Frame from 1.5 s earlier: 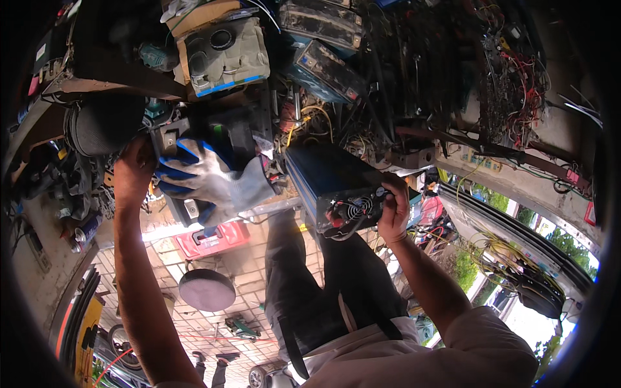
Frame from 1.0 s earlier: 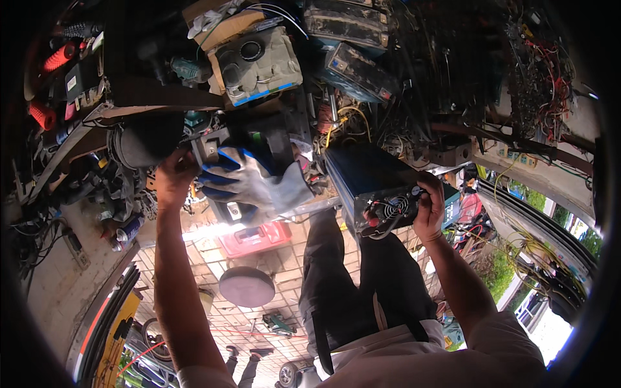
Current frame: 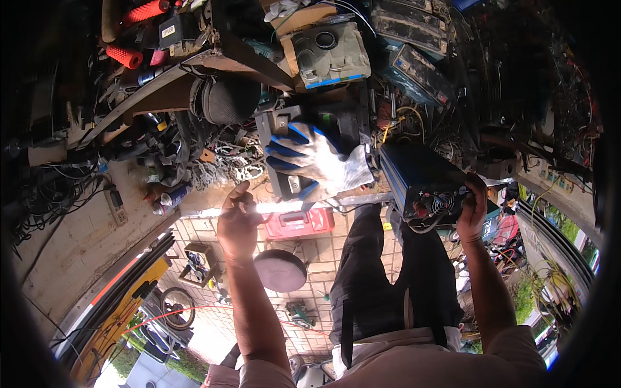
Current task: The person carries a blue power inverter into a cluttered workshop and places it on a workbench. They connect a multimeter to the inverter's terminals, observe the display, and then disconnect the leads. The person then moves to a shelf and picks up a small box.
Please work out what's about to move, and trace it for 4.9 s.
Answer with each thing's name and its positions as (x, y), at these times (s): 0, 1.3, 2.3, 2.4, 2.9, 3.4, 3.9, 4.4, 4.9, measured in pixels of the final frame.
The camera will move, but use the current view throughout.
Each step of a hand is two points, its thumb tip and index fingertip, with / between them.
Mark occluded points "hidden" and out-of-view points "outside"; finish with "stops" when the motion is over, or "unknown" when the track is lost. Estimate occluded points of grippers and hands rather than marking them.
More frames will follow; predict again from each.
blue power inverter: (424, 184) (449, 185) (441, 189) (441, 189) (436, 189) (427, 196) (426, 200) (429, 194) (425, 190)
short orange cable: hidden (372, 200) (374, 207) (374, 208) (378, 210) (374, 216) (373, 218) (375, 214) (362, 208)
left hand: (244, 207)/(245, 181) (404, 216)/(404, 203) (406, 219)/(403, 205) (406, 223)/(402, 208) (410, 233)/(406, 219) (406, 252)/(403, 244) (410, 257)/(404, 249) (422, 237)/(415, 219) (413, 226)/(404, 203)
right hand: (471, 196)/(468, 180) (478, 196)/(475, 191) (454, 224)/(473, 219) (454, 225)/(473, 221) (455, 236)/(467, 230) (461, 237)/(446, 248) (460, 242)/(447, 252) (477, 220)/(461, 232) (481, 212)/(467, 222)

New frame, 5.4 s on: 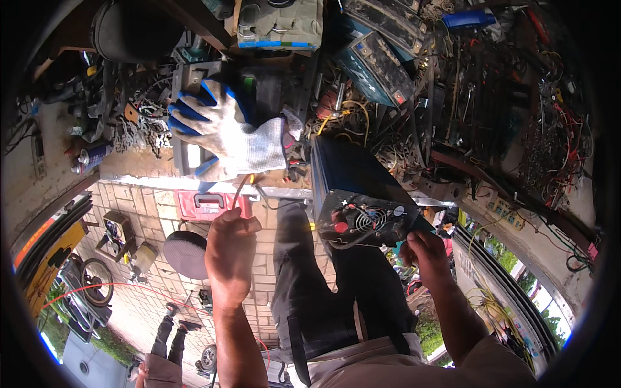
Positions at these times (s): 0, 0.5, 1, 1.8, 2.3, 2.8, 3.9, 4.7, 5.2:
left hand: (251, 239)/(237, 210) (156, 124)/(154, 110) (173, 88)/(176, 79) (172, 90)/(176, 84) (198, 88)/(186, 89) (195, 85)/(185, 87) (275, 89)/(256, 77) unknown
right hand: (410, 235)/(405, 248) (429, 215)/(426, 221) (412, 206)/(410, 210) (327, 115)/(335, 106) (277, 104)/(288, 107) (269, 91)/(288, 87) unknown

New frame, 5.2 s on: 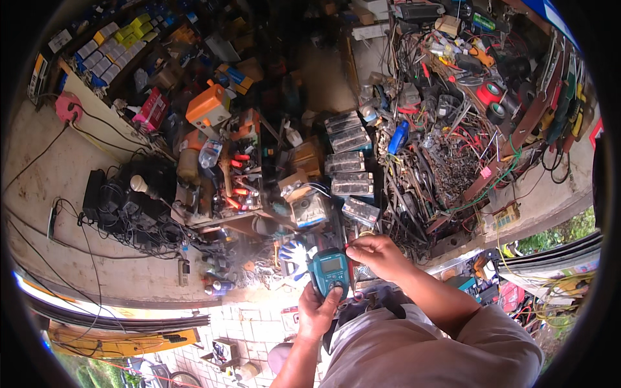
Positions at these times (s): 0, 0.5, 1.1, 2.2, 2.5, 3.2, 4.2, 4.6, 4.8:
teal multimeter: (331, 274) (344, 303) (336, 310) (297, 255) stops
red test probe: (349, 260) (342, 264) (358, 250) (409, 280) (378, 279) (381, 280) (397, 267) stops
black test probe: hidden (328, 272) (337, 274) (401, 291) (363, 289) (321, 281) (331, 278) (328, 278) (325, 277)
left hand: (338, 288)/(334, 282) (346, 316)/(340, 305) (328, 325)/(313, 291) (300, 262)/(296, 260) (303, 266)/(297, 256) (325, 280)/(326, 278) (340, 278)/(339, 273) stops
right hand: (349, 251)/(346, 252) (334, 278)/(330, 276) (344, 259)/(346, 261) (407, 274)/(400, 284) (371, 276)/(366, 281) (375, 285)/(377, 282) (395, 269)/(402, 268) (383, 273)/(392, 268) (385, 274)/(393, 264)

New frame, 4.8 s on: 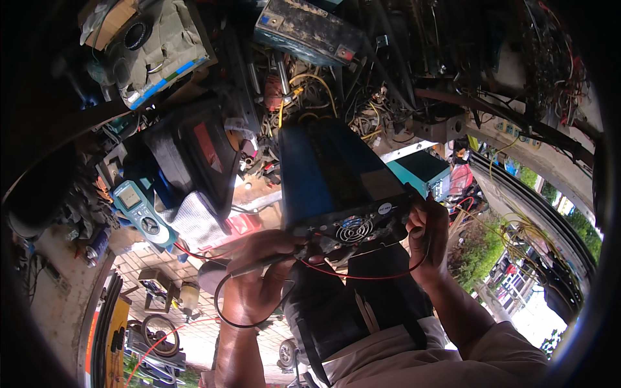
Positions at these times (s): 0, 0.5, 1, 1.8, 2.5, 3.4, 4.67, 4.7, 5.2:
red test probe: (429, 207) (427, 206) (420, 215) (436, 217) (427, 216) (434, 224) (434, 229) stops
black test probe: (259, 264) (260, 263) (258, 271) (261, 273) (260, 276) (292, 256) (277, 251) (278, 251) (268, 253)
left hand: (289, 257)/(288, 246) (291, 256)/(288, 247) (282, 258)/(279, 249) (286, 260)/(284, 254) (284, 263)/(275, 256) (306, 250)/(301, 244) (291, 243)/(293, 238) (291, 243)/(293, 237) (287, 247)/(290, 239)
right hand: (412, 231)/(418, 197) (409, 234)/(415, 198) (441, 246)/(420, 199) (412, 225)/(411, 217) (408, 225)/(407, 222) (414, 223)/(419, 218) (409, 226)/(419, 220) stops

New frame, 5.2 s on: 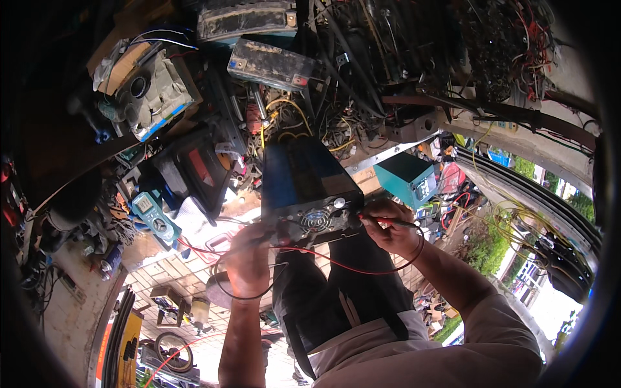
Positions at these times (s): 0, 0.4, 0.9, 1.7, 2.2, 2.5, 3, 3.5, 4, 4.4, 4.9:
red test probe: (386, 221) (376, 256) (328, 296) (318, 296) (218, 281) (228, 269) (231, 253) (237, 248) stops
black test probe: (247, 244) (250, 283) (342, 297) (355, 281) (386, 216) (386, 209) (386, 206) stops
left hand: (263, 240)/(263, 232) (269, 269)/(261, 260) (342, 323)/(346, 303) (315, 297)/(318, 280) (212, 287)/(207, 259) (246, 262)/(240, 248) (246, 251)/(243, 239) (258, 243)/(250, 233) stops
right hand: (365, 217)/(369, 211) (356, 252)/(353, 240) (332, 309)/(336, 302) (350, 276)/(348, 262) (372, 221)/(372, 214) (370, 216)/(368, 210) (371, 215)/(368, 212) (370, 215)/(370, 210) (370, 216)/(367, 210) stops

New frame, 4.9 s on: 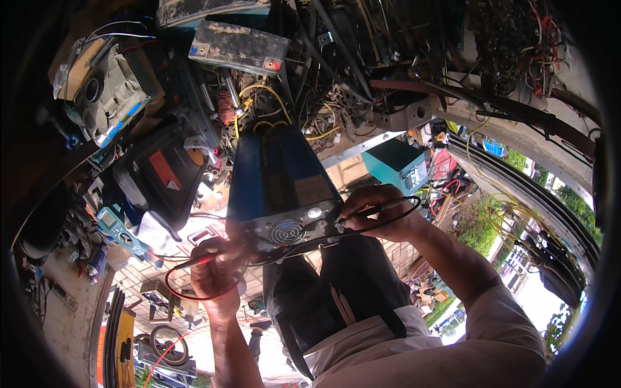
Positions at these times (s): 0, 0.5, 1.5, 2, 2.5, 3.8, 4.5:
red test probe: (201, 260) (227, 256) (227, 254) (220, 258) (222, 330) hidden hidden
black test probe: (369, 211) (381, 213) (374, 211) (355, 232) (218, 318) hidden hidden
left hand: (223, 254)/(219, 246) (251, 249)/(245, 243) (252, 250)/(243, 242) (234, 257)/(234, 243) (225, 322)/(222, 311) (104, 196)/(99, 191) (101, 213)/(88, 200)
right hand: (354, 228)/(348, 220) (364, 219)/(363, 211) (359, 214)/(357, 211) (358, 254)/(344, 237) (223, 324)/(205, 313) (155, 228)/(154, 223) (157, 236)/(153, 231)

